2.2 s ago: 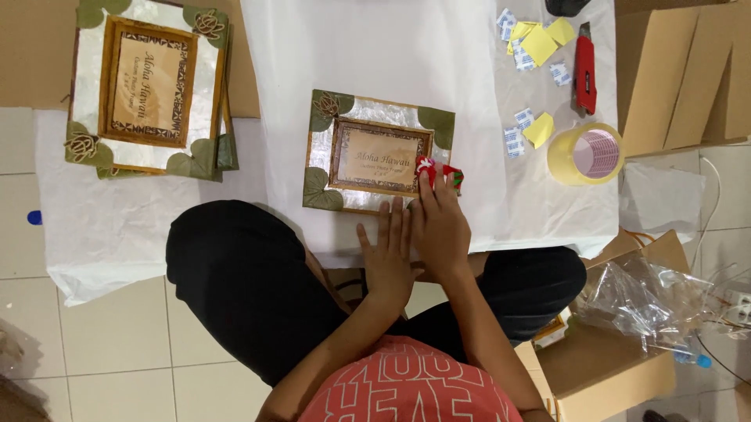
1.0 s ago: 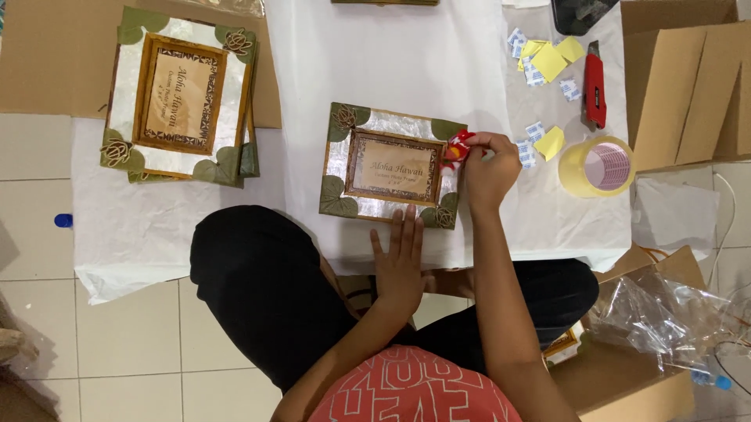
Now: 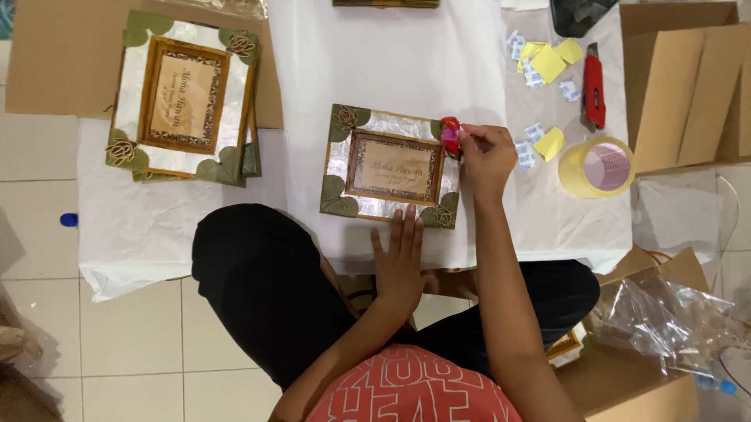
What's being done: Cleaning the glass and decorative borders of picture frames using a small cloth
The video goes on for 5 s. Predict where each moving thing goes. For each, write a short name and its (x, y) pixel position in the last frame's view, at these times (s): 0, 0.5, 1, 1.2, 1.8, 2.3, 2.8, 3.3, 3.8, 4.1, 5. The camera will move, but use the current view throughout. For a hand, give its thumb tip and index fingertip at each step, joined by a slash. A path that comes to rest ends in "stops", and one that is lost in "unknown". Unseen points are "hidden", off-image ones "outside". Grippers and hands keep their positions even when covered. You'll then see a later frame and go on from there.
small red multicolored cloth: (451, 136) (450, 142) (448, 133) (445, 147) (445, 141) (397, 131) (429, 127) (377, 130) (387, 123) (361, 129) (357, 125)
left hand: (430, 278)/(420, 217) (430, 277)/(420, 218) (431, 276)/(421, 218) (430, 276)/(420, 218) (431, 276)/(419, 217) (430, 277)/(420, 220) (429, 277)/(420, 217) (431, 276)/(420, 220) (433, 273)/(419, 226) (434, 270)/(420, 227) (433, 272)/(415, 232)
right hand: (460, 133)/(463, 127) (444, 147)/(452, 148) (460, 140)/(451, 139) (457, 155)/(447, 159) (459, 148)/(449, 146) (408, 135)/(398, 137) (441, 135)/(432, 133) (394, 130)/(386, 133) (397, 132)/(389, 131) (377, 134)/(367, 135) (370, 126)/(361, 128)

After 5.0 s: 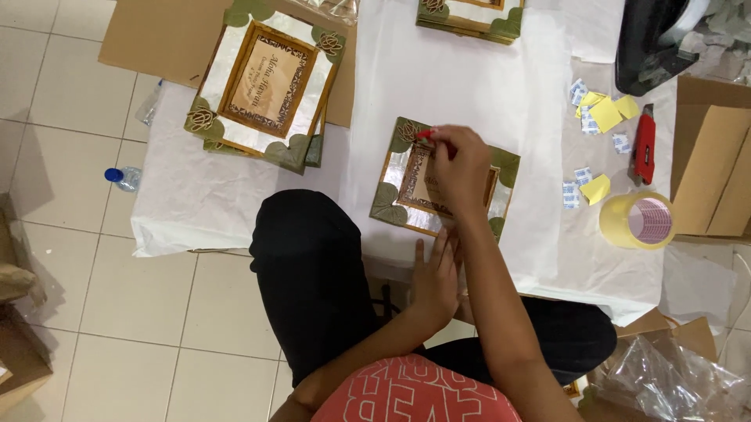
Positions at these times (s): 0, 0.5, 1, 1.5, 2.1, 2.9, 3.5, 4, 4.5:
small red multicolored cloth: (426, 136) (422, 139) (394, 126) (393, 137) (402, 157) (392, 154) (393, 120) (409, 112) (404, 142)
white picture frame with green leaf corners: (445, 185) (445, 184) (446, 186) (446, 188) (446, 190) (452, 192) (451, 190) (464, 175) (465, 173)
left hand: (467, 291)/(456, 249) (468, 288)/(460, 247) (460, 295)/(456, 256) (462, 288)/(463, 243) (458, 244)/(452, 229) (400, 163)/(398, 160) (389, 125)/(394, 111) (401, 122)/(405, 106) (400, 153)/(405, 140)
right hand: (438, 140)/(430, 139) (431, 149)/(423, 149) (402, 132)/(397, 123) (393, 157)/(386, 155) (495, 200)/(507, 173) (500, 198)/(509, 173) (499, 199)/(511, 173) (521, 181)/(528, 156) (521, 181)/(528, 155)

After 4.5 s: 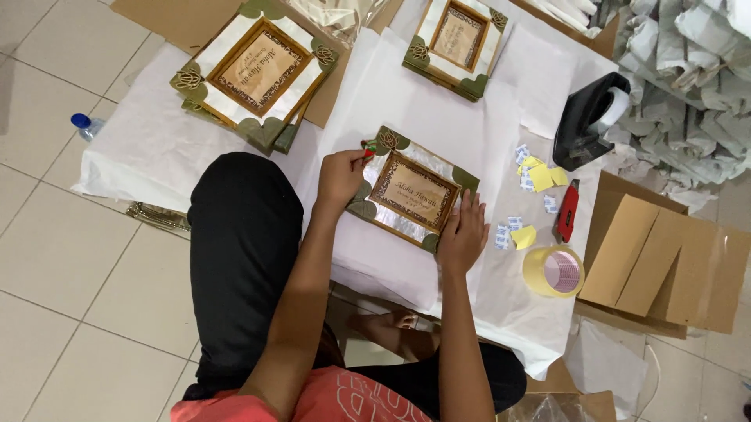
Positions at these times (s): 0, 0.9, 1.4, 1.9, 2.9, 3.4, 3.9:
small red multicolored cloth: (366, 151) (379, 134) (373, 146) (373, 148) (391, 128) (385, 136) (372, 148)
left hand: (361, 161)/(368, 152) (371, 141)/(377, 133) (376, 155)/(373, 146) (379, 154)/(375, 147) (375, 132)/(386, 131) (368, 147)/(377, 138) (363, 154)/(366, 148)
right hand: (458, 208)/(468, 189) (462, 207)/(470, 189) (460, 205)/(471, 187) (455, 158)/(460, 160) (452, 162)/(461, 165) (437, 171)/(452, 165) (444, 168)/(462, 162)

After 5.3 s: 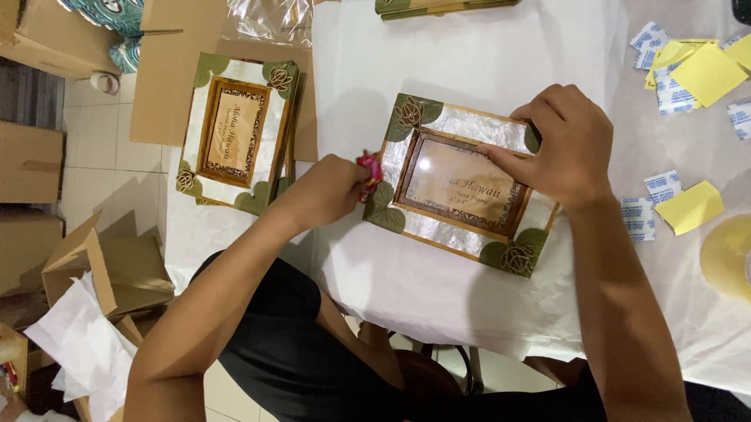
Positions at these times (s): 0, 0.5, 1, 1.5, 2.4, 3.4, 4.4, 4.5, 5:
small red multicolored cloth: (370, 172) (367, 205) (385, 118) (373, 158) (400, 88) (399, 95) (414, 108) (409, 103) (439, 61)
white picture frame with green leaf corners: (464, 184) (465, 185) (465, 184) (465, 186) (463, 190) (461, 190) (463, 192) (462, 192) (468, 161)
left hand: (359, 187)/(370, 178) (356, 226)/(355, 223) (375, 148)/(387, 126) (363, 172)/(365, 178) (378, 139)/(390, 100) (384, 121)/(401, 111) (404, 130)/(409, 110) (405, 126)/(408, 106) (443, 85)/(440, 63)
right hand: (485, 139)/(518, 117) (487, 141)/(518, 118) (487, 140)/(518, 118) (484, 143)/(517, 120) (484, 145)/(514, 122) (483, 147)/(513, 123) (484, 148)/(513, 124) (483, 147)/(512, 123) (501, 124)/(538, 105)

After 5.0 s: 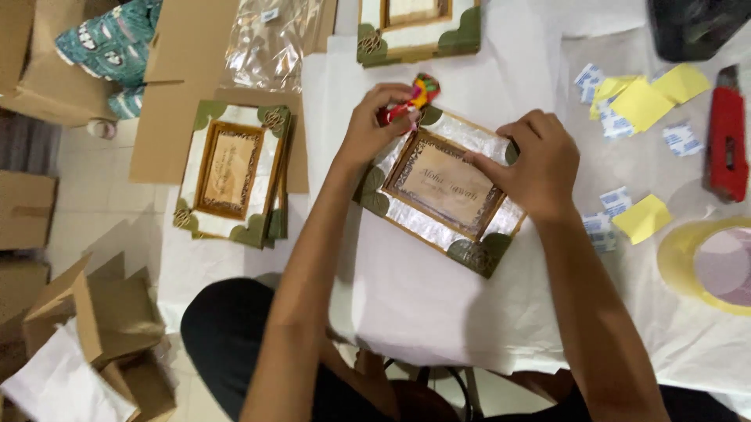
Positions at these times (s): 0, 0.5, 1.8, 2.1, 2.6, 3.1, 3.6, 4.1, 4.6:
small red multicolored cloth: (413, 101) (411, 101) (404, 104) (403, 112) (409, 113) (400, 113) (389, 124) (424, 133) (411, 111)
white picture frame with green leaf corners: (445, 185) (450, 178) (452, 176) (451, 178) (445, 177) (447, 173) (437, 167) (437, 173) (442, 173)
left hand: (418, 121)/(414, 102) (403, 104)/(412, 108) (413, 111)/(417, 97) (413, 106)/(414, 95) (425, 121)/(424, 101) (369, 78)/(388, 85) (365, 78)/(391, 94) (392, 134)/(392, 99) (395, 146)/(395, 100)
right hand: (471, 151)/(501, 134) (473, 148)/(496, 124) (471, 141)/(486, 114) (470, 143)/(483, 116) (473, 145)/(478, 113) (477, 140)/(481, 110) (388, 145)/(389, 103) (439, 140)/(436, 136) (398, 140)/(400, 125)

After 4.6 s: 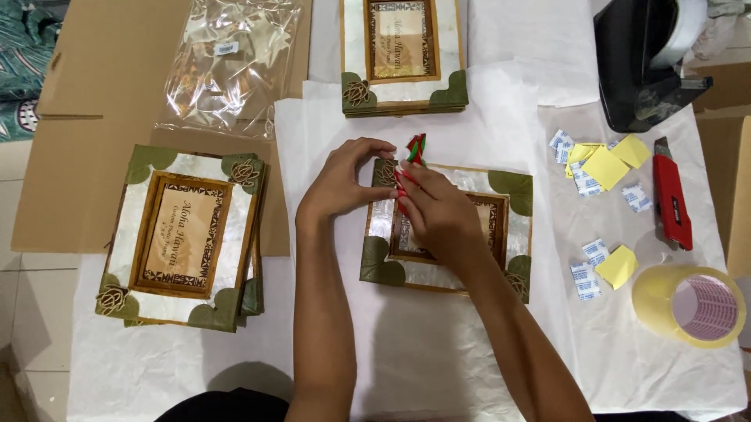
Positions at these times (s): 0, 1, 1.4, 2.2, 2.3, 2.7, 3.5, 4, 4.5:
small red multicolored cloth: (411, 164) (418, 166) (462, 171) (465, 163) (483, 162) (468, 176) (492, 184) (394, 186) (393, 224)
left hand: (396, 201)/(394, 153) (398, 199)/(395, 164) (397, 200)/(393, 166) (400, 200)/(397, 167) (400, 201)/(397, 167) (400, 201)/(396, 167) (399, 186)/(395, 163) (387, 146)/(394, 155) (383, 148)/(389, 157)
right hand: (401, 196)/(401, 179) (422, 191)/(412, 172) (475, 188)/(464, 184) (426, 208)/(432, 170) (448, 208)/(450, 168) (467, 186)/(454, 169) (496, 193)/(482, 182) (390, 228)/(368, 205) (403, 257)/(385, 258)

